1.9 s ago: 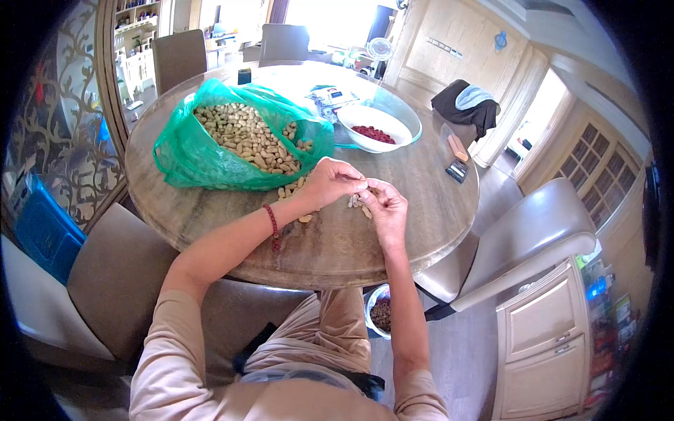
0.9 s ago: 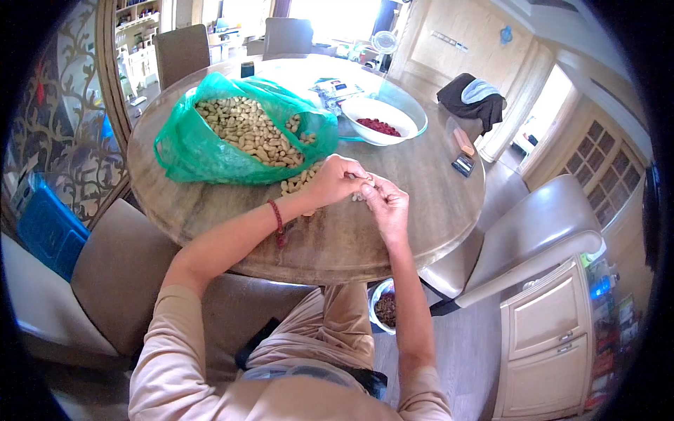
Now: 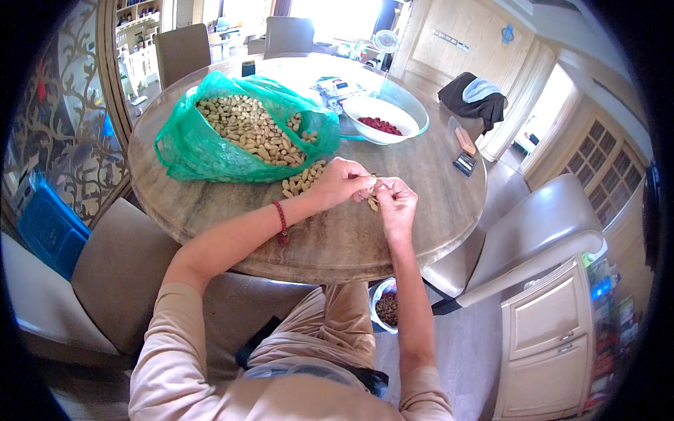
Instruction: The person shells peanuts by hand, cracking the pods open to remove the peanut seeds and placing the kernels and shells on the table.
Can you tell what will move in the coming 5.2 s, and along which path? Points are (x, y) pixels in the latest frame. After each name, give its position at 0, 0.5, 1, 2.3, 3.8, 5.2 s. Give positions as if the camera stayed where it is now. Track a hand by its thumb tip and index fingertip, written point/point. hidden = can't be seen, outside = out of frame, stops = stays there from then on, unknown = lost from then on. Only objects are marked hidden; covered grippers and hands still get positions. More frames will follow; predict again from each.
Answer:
left hand: (373, 182)/(371, 187) (369, 174)/(372, 181) (368, 174)/(371, 178) (351, 162)/(356, 149) (346, 151)/(349, 151) (348, 156)/(353, 151)
right hand: (377, 182)/(375, 184) (383, 179)/(376, 180) (374, 181)/(372, 183) (423, 163)/(411, 166) (349, 158)/(349, 142) (355, 158)/(355, 157)

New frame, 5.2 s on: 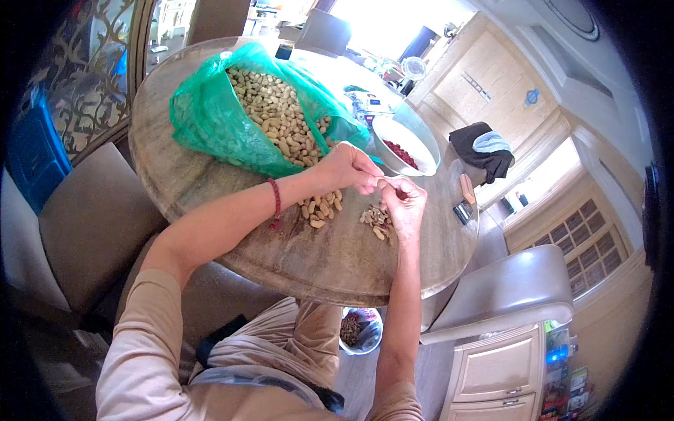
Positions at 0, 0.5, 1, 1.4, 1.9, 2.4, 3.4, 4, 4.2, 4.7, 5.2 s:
peanut pod: hidden hidden hidden hidden hidden hidden hidden (368, 188) (374, 183) (387, 177) (389, 177)
left hand: (376, 179)/(381, 176) (378, 181)/(381, 180) (377, 165)/(378, 166) (376, 171)/(377, 172) (377, 174)/(377, 175) (378, 185)/(377, 187) (328, 177)/(339, 179) (363, 191)/(369, 185) (369, 186)/(375, 179) (383, 182)/(388, 175) (386, 180)/(388, 176)
right hand: (381, 183)/(380, 182) (381, 180)/(378, 183) (390, 174)/(381, 172) (383, 179)/(378, 173) (384, 180)/(377, 177) (399, 182)/(395, 175) (389, 193)/(389, 192) (382, 190)/(380, 186) (375, 188)/(373, 185) (394, 179)/(385, 184) (391, 182)/(384, 184)

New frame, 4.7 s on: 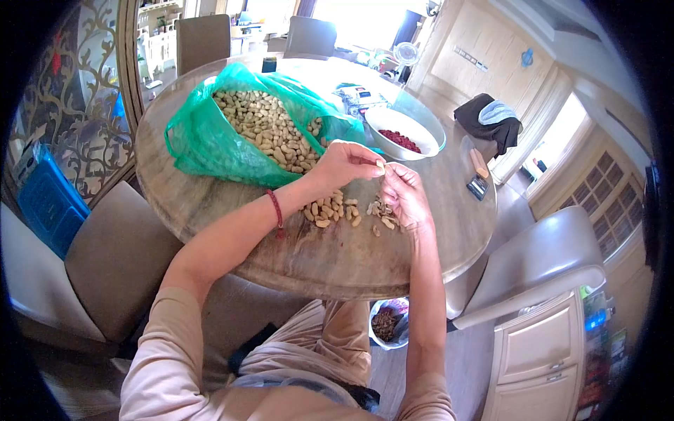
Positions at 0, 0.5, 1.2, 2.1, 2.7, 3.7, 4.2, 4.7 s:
peanut pod: hidden hidden hidden hidden hidden hidden (371, 169) (386, 278)
left hand: (377, 171)/(382, 163) (379, 168)/(382, 164) (377, 165)/(381, 159) (375, 165)/(376, 158) (373, 165)/(375, 157) (356, 201)/(361, 195) (367, 156)/(372, 155) (370, 166)/(374, 159)
right hand: (388, 166)/(381, 172) (386, 169)/(379, 173) (378, 170)/(379, 159) (386, 164)/(376, 167) (385, 163)/(373, 168) (384, 194)/(389, 193) (375, 176)/(374, 177) (409, 267)/(409, 266)

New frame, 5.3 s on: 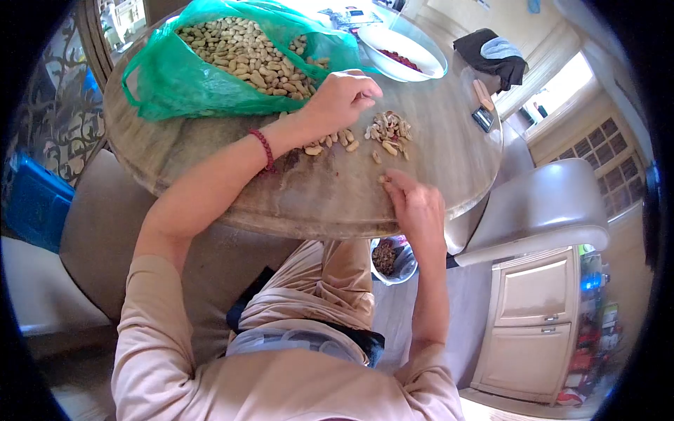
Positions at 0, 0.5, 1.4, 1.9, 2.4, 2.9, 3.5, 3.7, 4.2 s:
peanut pod: (382, 180) (393, 114) (389, 103) (384, 99) (389, 97) (384, 97) (383, 95) (391, 100) (386, 113)
left hand: (373, 99)/(379, 92) (390, 101)/(392, 106) (383, 93)/(384, 106) (381, 94)/(379, 110) (382, 101)/(390, 99) (378, 102)/(380, 96) (373, 90)/(378, 86) (371, 88)/(376, 83) (382, 112)/(387, 104)
right hand: (392, 183)/(396, 178) (398, 117)/(386, 121) (391, 108)/(391, 98) (385, 101)/(387, 102) (387, 101)/(400, 114) (381, 96)/(383, 111) (394, 91)/(385, 100) (395, 97)/(389, 101) (382, 107)/(377, 106)

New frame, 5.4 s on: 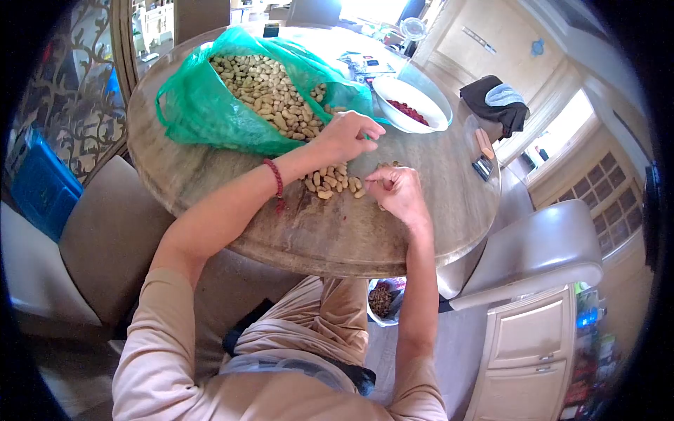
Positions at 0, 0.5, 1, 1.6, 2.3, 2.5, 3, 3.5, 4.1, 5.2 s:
peanut pod: (359, 194) (364, 190) (390, 157) (400, 151) (401, 159) (398, 159) (398, 154) (394, 152) (395, 157) (396, 151)
left hand: (374, 145)/(381, 131) (375, 148)/(381, 138) (381, 151)/(387, 143) (395, 152)/(404, 138) (393, 168)/(408, 154) (390, 172)/(403, 160) (394, 159)/(402, 152) (391, 153)/(398, 146) (391, 157)/(394, 154) (393, 156)/(398, 148)
right hand: (372, 185)/(370, 178) (374, 186)/(372, 181) (388, 158)/(385, 157) (408, 152)/(401, 148) (399, 158)/(403, 169) (396, 159)/(403, 172) (404, 153)/(398, 151) (390, 158)/(394, 143) (382, 162)/(393, 142) (405, 151)/(397, 149)

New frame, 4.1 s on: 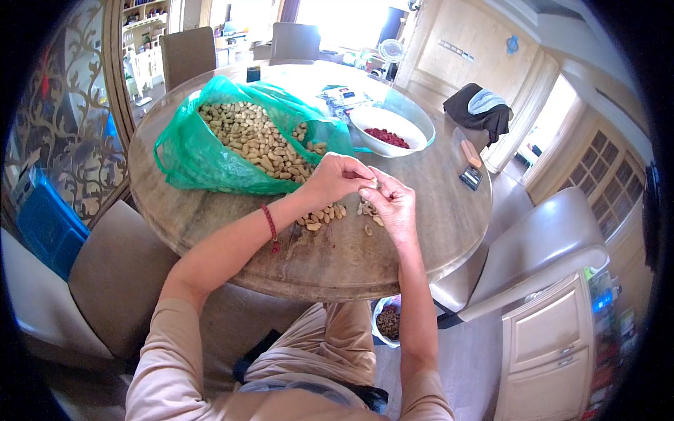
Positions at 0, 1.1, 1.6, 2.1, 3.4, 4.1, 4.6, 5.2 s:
peanut pod: (373, 183) (372, 177) (373, 182) (372, 178) (368, 171) (373, 178) (386, 182) hidden
left hand: (369, 184)/(371, 181) (370, 182)/(374, 175) (368, 187)/(372, 180) (369, 180)/(370, 175) (363, 169)/(368, 164) (369, 182)/(375, 172) (364, 185)/(371, 175) (348, 215)/(349, 205)
right hand: (361, 190)/(370, 169) (380, 177)/(373, 176) (374, 181)/(369, 185) (375, 178)/(368, 184) (388, 184)/(390, 185) (374, 180)/(376, 178) (386, 181)/(386, 181) (411, 177)/(411, 184)

